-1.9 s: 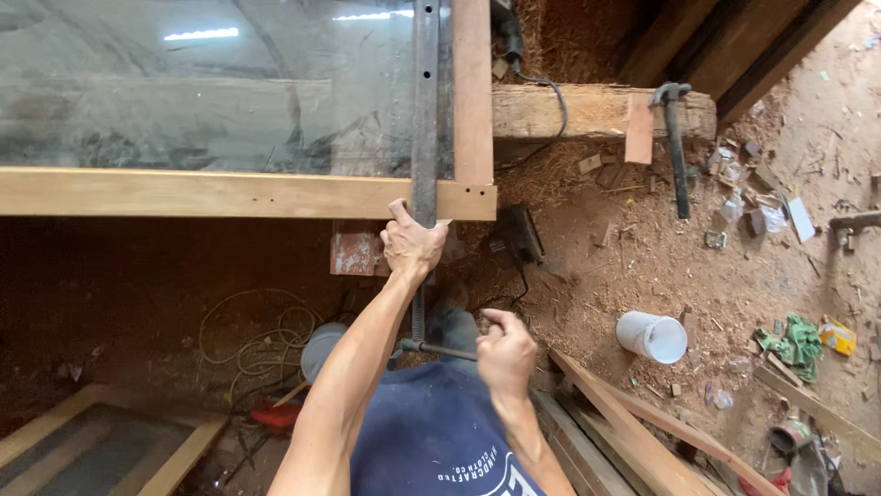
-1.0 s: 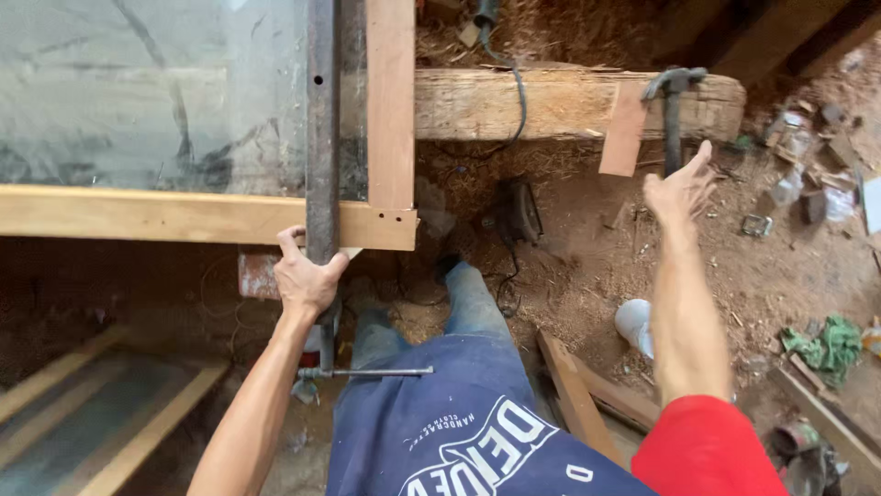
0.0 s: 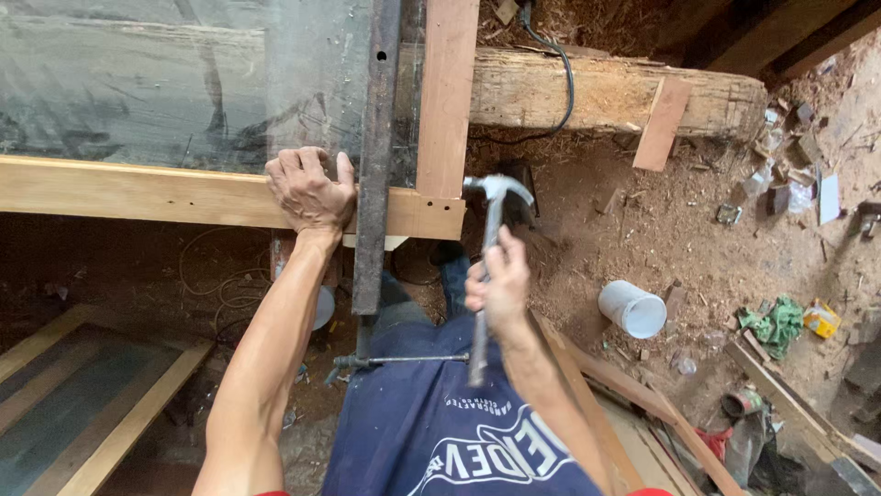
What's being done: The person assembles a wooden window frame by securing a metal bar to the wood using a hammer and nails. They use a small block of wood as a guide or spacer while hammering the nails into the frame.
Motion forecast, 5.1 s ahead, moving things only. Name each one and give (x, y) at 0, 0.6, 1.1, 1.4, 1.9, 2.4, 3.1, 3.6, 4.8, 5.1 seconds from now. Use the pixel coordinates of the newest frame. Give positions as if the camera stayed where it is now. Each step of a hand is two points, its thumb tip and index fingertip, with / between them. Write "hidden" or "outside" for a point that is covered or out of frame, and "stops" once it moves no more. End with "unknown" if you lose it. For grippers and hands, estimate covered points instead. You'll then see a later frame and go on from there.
claw hammer: (490, 255) (479, 257) (637, 270) (522, 301) (492, 297) (612, 275) (486, 255) (504, 247) (599, 217) (618, 206)
left hand: (343, 161)/(322, 163) (332, 158)/(315, 163) (330, 154)/(316, 161) (330, 158)/(316, 164) (330, 151)/(317, 158) (330, 162)/(317, 170) (330, 150)/(318, 158) (432, 108)/(409, 92) (442, 129)/(416, 79) (443, 119)/(412, 64)
right hand: (517, 253)/(517, 235) (513, 246)/(512, 233) (642, 264)/(637, 268) (539, 288)/(526, 274) (500, 286)/(496, 264) (617, 260)/(612, 265) (492, 241)/(495, 222) (507, 233)/(509, 218) (587, 214)/(593, 185) (609, 200)/(617, 173)

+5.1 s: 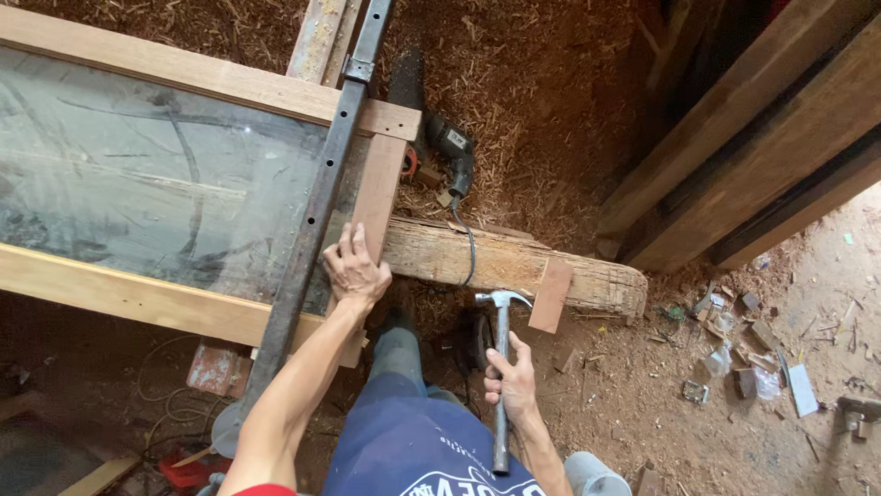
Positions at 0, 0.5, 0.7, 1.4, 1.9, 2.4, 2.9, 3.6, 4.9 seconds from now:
claw hammer: (502, 361) (482, 317) (479, 257) (444, 220) (456, 288) (467, 324) (459, 323) (461, 311) (470, 223)
left hand: (377, 268)/(357, 226) (396, 216)/(377, 170) (403, 222)/(384, 176) (408, 226)/(390, 180) (402, 229)/(390, 184) (400, 227)/(384, 185) (401, 223)/(387, 181) (402, 219)/(389, 177) (407, 217)/(393, 178)
right hand: (492, 354)/(509, 333) (471, 308)/(490, 293) (483, 249)/(484, 239) (450, 217)/(452, 207) (459, 282)/(461, 273) (462, 320)/(468, 309) (457, 325)/(462, 312) (460, 316)/(463, 303) (486, 227)/(487, 219)

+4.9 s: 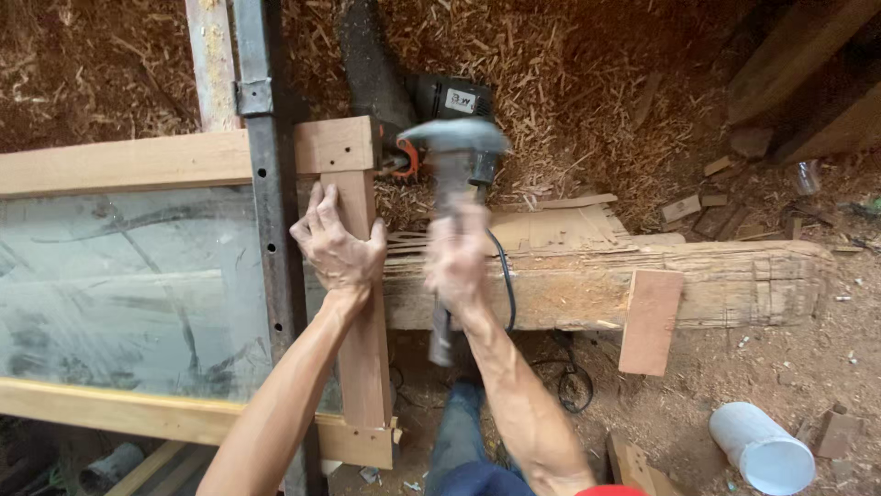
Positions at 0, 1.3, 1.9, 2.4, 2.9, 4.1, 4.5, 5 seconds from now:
claw hammer: (449, 220) (493, 205) (478, 298) (493, 235) (477, 254) hidden hidden hidden
left hand: (374, 227)/(327, 190) (374, 224)/(332, 189) (360, 216)/(315, 188) (399, 301)/(336, 268) (369, 430)/(362, 403) outside (394, 474)/(393, 467) (377, 467)/(376, 462)
right hand: (472, 223)/(477, 199) (476, 210)/(488, 180) (456, 312)/(461, 278) (467, 285)/(471, 256) (476, 319)/(479, 300) (444, 445)/(448, 426) (369, 436)/(370, 428) (369, 409)/(365, 404)

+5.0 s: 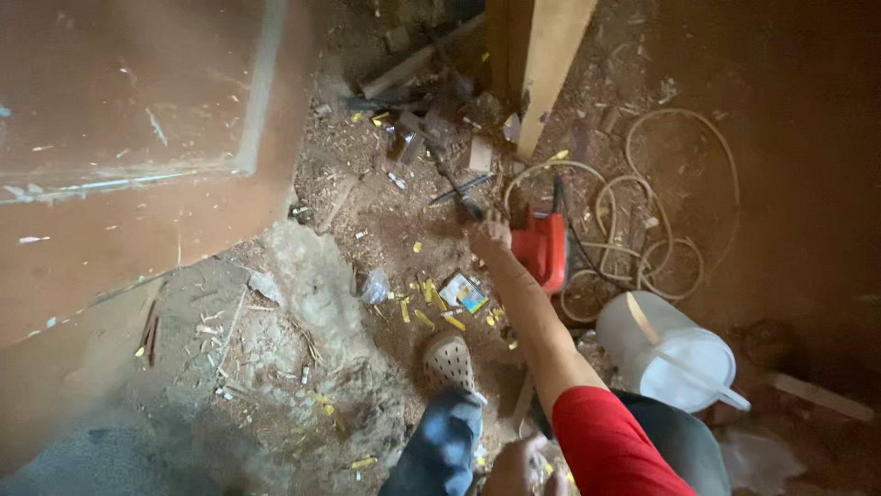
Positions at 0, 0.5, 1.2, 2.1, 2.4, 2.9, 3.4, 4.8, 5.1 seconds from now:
screwdriver with gray-green handle: (463, 201) (465, 411) (526, 400) (603, 431) (631, 483) outside outside outside outside
left hand: (549, 439)/(535, 412) outside/(507, 464) outside outside outside outside outside outside outside
right hand: (469, 229)/(473, 217) (520, 465)/(508, 454) outside outside outside outside outside outside outside

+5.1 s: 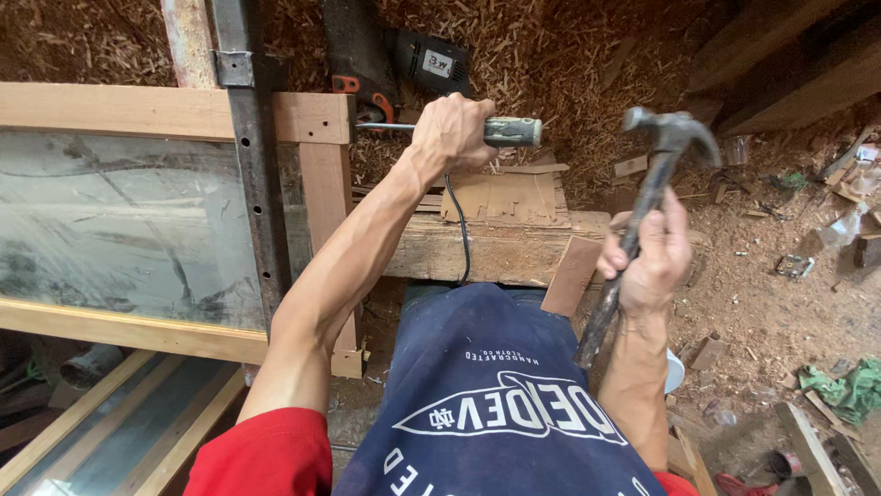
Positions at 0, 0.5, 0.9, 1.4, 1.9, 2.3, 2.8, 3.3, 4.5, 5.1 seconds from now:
claw hammer: (643, 214) (603, 201) (593, 193) (566, 196) (548, 229) (630, 265) (589, 241) (579, 160) (628, 165) (630, 48)
screwdriver with gray-green handle: (460, 130) (462, 132) (457, 139) (454, 131) (442, 88) (409, 47) (429, 73) (433, 93) (406, 42) (418, 45)
left hand: (480, 137)/(473, 127) (474, 136)/(476, 135) (474, 149)/(464, 139) (468, 140)/(462, 133) (451, 92)/(447, 81) (456, 37)/(432, 45) (476, 80)/(454, 60) (473, 106)/(462, 83) (442, 57)/(420, 51) (455, 49)/(435, 31)
right hand: (657, 216)/(658, 181) (609, 192)/(626, 162) (590, 194)/(604, 163) (591, 197)/(606, 167) (545, 223)/(555, 190) (631, 254)/(643, 231) (588, 229)/(597, 196) (592, 146)/(604, 113) (622, 161)/(637, 133) (625, 29)/outside

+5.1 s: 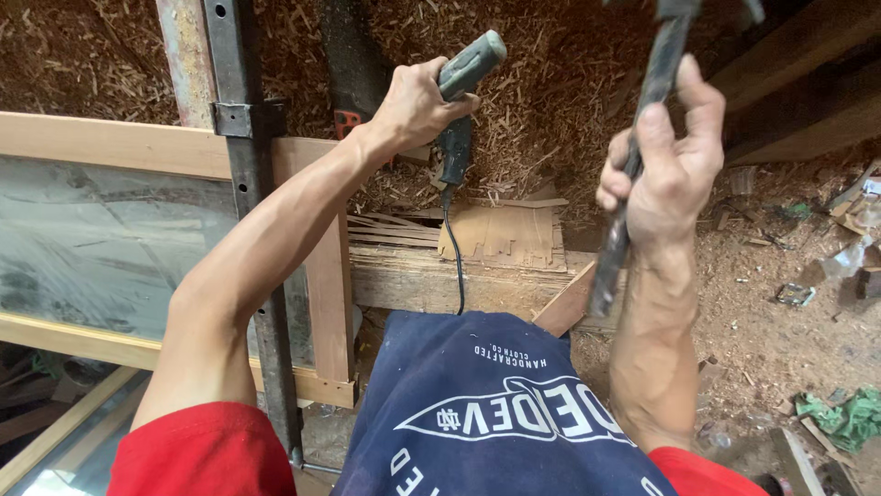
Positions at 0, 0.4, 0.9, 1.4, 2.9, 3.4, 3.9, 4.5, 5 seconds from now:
claw hammer: (641, 127) (604, 85) (580, 168) (537, 367) (400, 485) (418, 454) (457, 390) (432, 421) (432, 421)
screwdriver with gray-green handle: (434, 92) (432, 90) (413, 164) (411, 293) (321, 324) (319, 314) (320, 316) (321, 316) (269, 339)
left hand: (470, 98)/(451, 79) (468, 97)/(449, 82) (457, 173)/(454, 162) (410, 315)/(421, 299) (323, 324)/(337, 317) (321, 322)/(331, 320) (318, 326)/(326, 322) (317, 323)/(329, 315) (248, 310)/(191, 281)
right hand: (638, 100)/(657, 60) (573, 87)/(586, 48) (572, 164)/(590, 119) (532, 343)/(533, 314) (372, 445)/(367, 439) (388, 408)/(382, 400) (442, 351)/(451, 338) (338, 364)/(359, 328) (251, 360)/(273, 334)

